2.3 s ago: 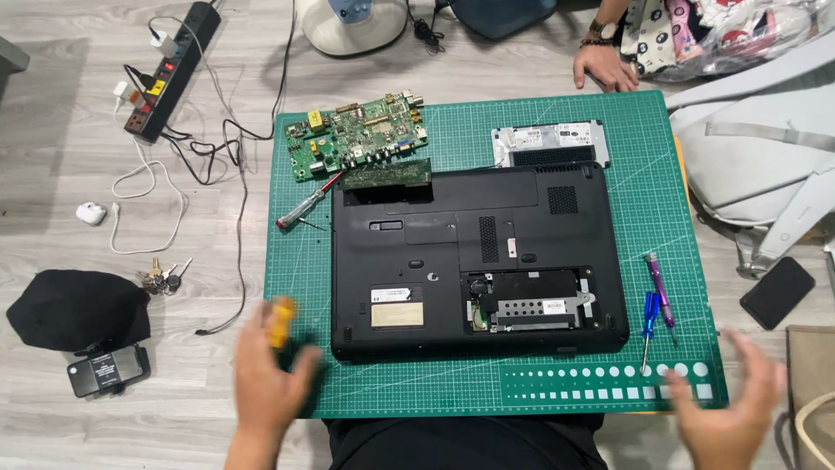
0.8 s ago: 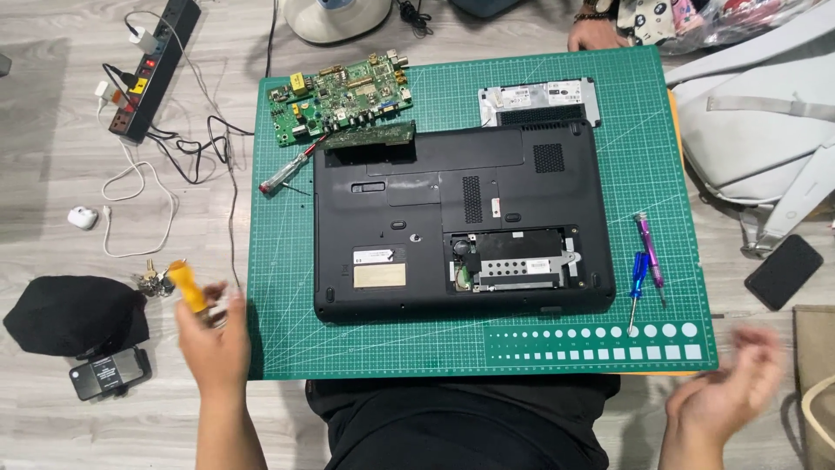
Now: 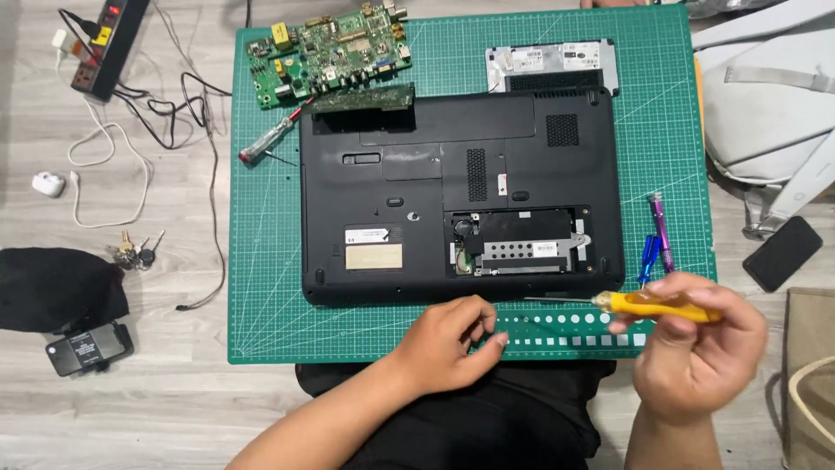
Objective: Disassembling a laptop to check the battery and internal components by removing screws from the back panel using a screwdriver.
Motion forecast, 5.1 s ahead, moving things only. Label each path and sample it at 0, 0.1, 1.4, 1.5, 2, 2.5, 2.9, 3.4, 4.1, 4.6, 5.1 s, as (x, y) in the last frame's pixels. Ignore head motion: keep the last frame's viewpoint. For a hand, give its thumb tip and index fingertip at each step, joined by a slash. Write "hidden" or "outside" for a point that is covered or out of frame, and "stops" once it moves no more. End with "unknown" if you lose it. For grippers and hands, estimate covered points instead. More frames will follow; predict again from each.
yellow-handled screwdriver: (626, 304) (609, 299) (571, 272) (570, 282) (574, 288) (559, 288) (558, 289) (569, 286) (583, 292) (554, 278) (440, 170)
purple precision screwdriver: (663, 238) (663, 238) (663, 238) (663, 238) (663, 238) (663, 238) (663, 238) (663, 238) (663, 238) (663, 238) (650, 215)
left hand: (501, 339)/(489, 330) (500, 337)/(482, 335) (562, 297)/(572, 271) (571, 311)/(582, 269) (562, 302)/(571, 280) (554, 304)/(572, 280) (553, 309)/(562, 286) (548, 294)/(561, 272) (555, 294)/(573, 271) (551, 298)/(555, 272) (450, 188)/(467, 193)
right hand: (671, 307)/(695, 294) (657, 300)/(678, 289) (586, 288)/(565, 267) (591, 296)/(587, 272) (568, 295)/(604, 273) (563, 304)/(567, 284) (556, 307)/(570, 299) (574, 302)/(593, 275) (575, 301)/(620, 258) (624, 305)/(663, 248) (658, 220)/(673, 217)

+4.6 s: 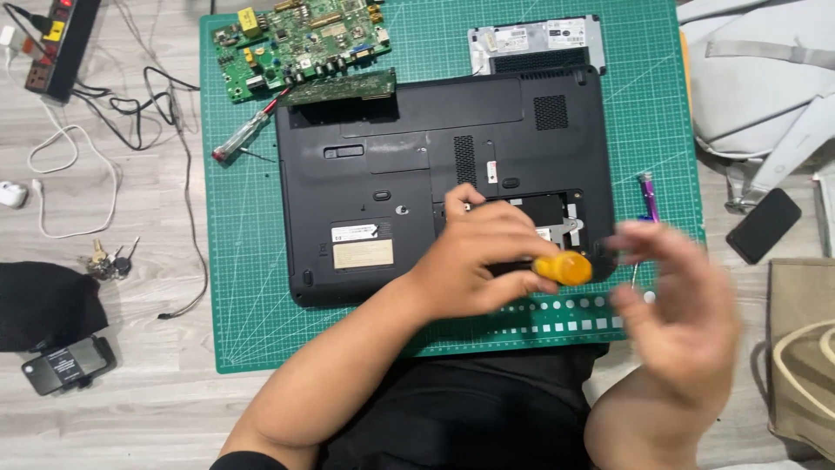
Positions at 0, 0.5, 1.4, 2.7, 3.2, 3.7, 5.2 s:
yellow-handled screwdriver: (551, 268) (429, 159) (432, 171) (560, 257) (623, 267) (589, 267) (554, 268)
purple precision screwdriver: (651, 206) (643, 195) (663, 191) (599, 215) stops
left hand: (547, 287)/(551, 261) (441, 178)/(458, 182) (438, 186)/(456, 195) (544, 292)/(555, 254) (501, 206)/(520, 196) (495, 201)/(517, 203) (545, 295)/(558, 255)
right hand: (621, 291)/(661, 233) (650, 201)/(665, 197) (666, 204)/(675, 173) (597, 277)/(633, 223) (664, 264)/(702, 236) (618, 269)/(645, 248) (556, 280)/(575, 263)

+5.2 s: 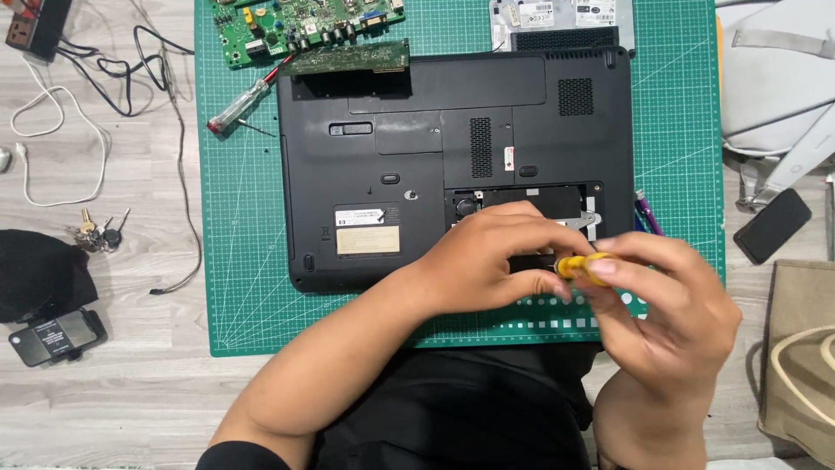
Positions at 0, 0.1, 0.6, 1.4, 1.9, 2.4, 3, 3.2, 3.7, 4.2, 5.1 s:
yellow-handled screwdriver: (574, 266) (575, 266) (427, 124) (527, 297) (558, 343) (526, 356) (515, 362) (500, 356) (501, 365) (528, 358) (500, 313)
left hand: (563, 295)/(581, 253) (558, 289)/(579, 254) (429, 147)/(458, 126) (499, 324)/(519, 276) (474, 348)/(455, 350) (434, 371)/(455, 356) (444, 370)/(463, 353) (439, 362)/(464, 337) (466, 376)/(498, 330) (473, 350)/(472, 345) (464, 316)/(458, 308)
right hand: (574, 279)/(600, 264) (585, 278)/(598, 265) (619, 270)/(632, 254) (591, 319)/(604, 289) (606, 368)/(602, 338) (581, 378)/(563, 345) (568, 381)/(551, 350) (532, 382)/(537, 352) (515, 373)/(530, 365) (546, 366)/(553, 358) outside/(504, 469)

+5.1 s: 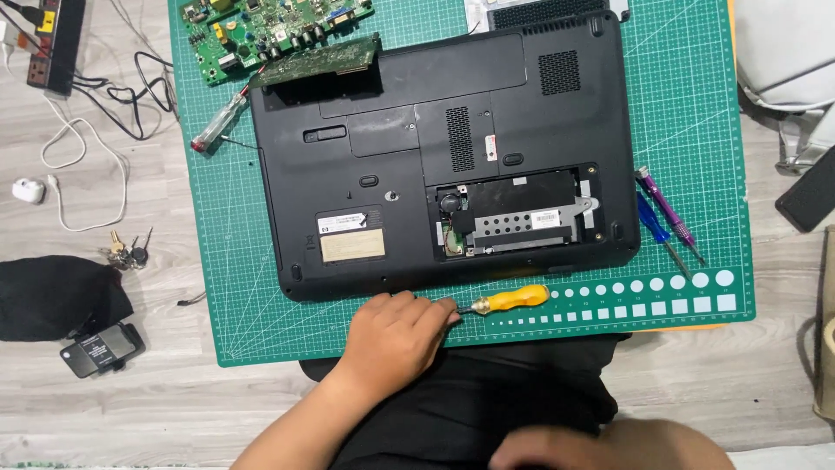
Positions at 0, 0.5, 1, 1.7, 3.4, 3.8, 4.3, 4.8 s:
yellow-handled screwdriver: (491, 303) (494, 299) (504, 289) (479, 296) stops
blue-handled screwdriver: (660, 235) (660, 235) (660, 235) (667, 228) hidden (459, 263) (410, 246) (450, 272)
left hand: (453, 308)/(447, 301) (454, 298)/(450, 293) (460, 311)/(462, 300) (446, 331)/(436, 331) (352, 247)/(355, 234) (352, 249)/(355, 234) (352, 249)/(355, 234) (363, 268)/(352, 243)

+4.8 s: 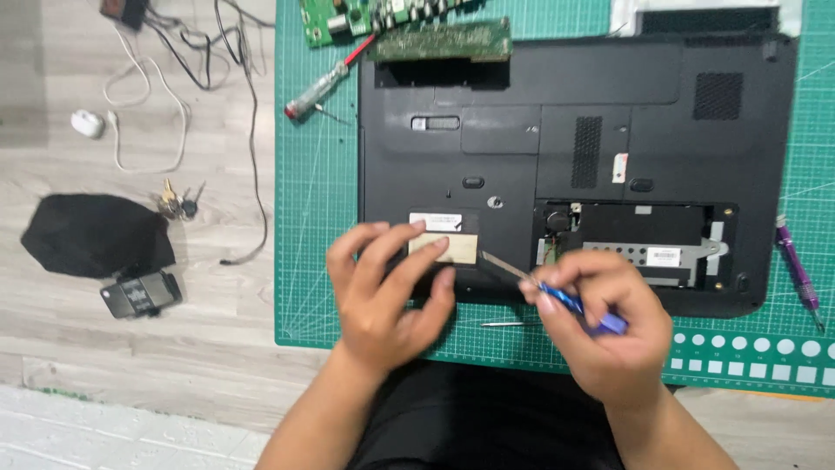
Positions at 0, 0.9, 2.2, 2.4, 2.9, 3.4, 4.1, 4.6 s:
blue-handled screwdriver: (555, 294) (632, 440) (626, 442) (624, 443) (619, 443) (609, 444) (623, 463) (654, 454)
left hand: (443, 268)/(443, 241) (519, 388)/(524, 375) (513, 384)/(518, 380) (515, 381)/(517, 377) (511, 380)/(514, 379) (512, 377)/(516, 373) (521, 369)/(522, 365) (523, 377)/(528, 359)
right hand: (542, 305)/(593, 321) (605, 432)/(670, 444) (593, 435)/(650, 447) (590, 437)/(652, 450) (585, 438)/(646, 451) (577, 438)/(631, 456) (567, 443)/(642, 465) (603, 427)/(666, 446)

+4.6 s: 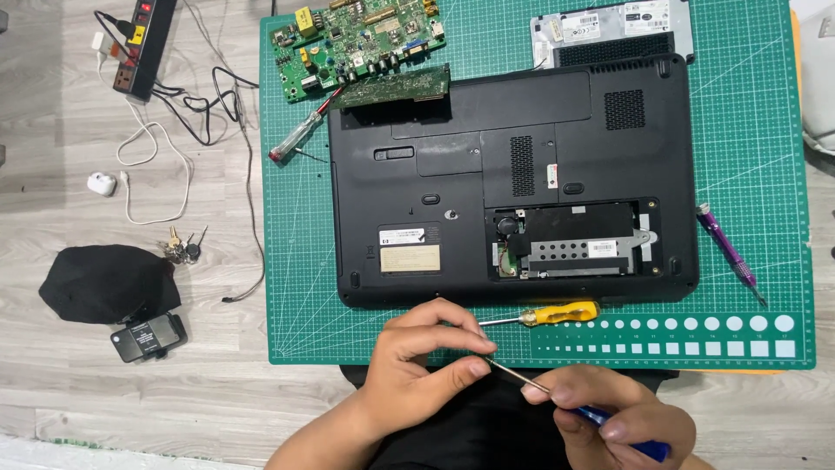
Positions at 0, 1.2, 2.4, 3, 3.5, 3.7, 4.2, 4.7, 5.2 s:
blue-handled screwdriver: (581, 410) (575, 187) (549, 194) (550, 199) (542, 194) (541, 192) (536, 193) (538, 197) (541, 198)
left hand: (486, 369)/(489, 351) (536, 291)/(527, 228) (543, 207)/(548, 162) (529, 202)/(536, 175) (535, 205)/(542, 179) (540, 210)/(546, 174) (536, 208)/(550, 177) (541, 212)/(554, 179) (546, 216)/(547, 177)
right hand: (569, 416)/(612, 418) (559, 190)/(600, 135) (553, 203)/(568, 158) (539, 202)/(544, 180) (528, 208)/(530, 189) (533, 206)/(536, 186) (531, 207)/(537, 195) (538, 210)/(538, 191) (533, 215)/(539, 194)

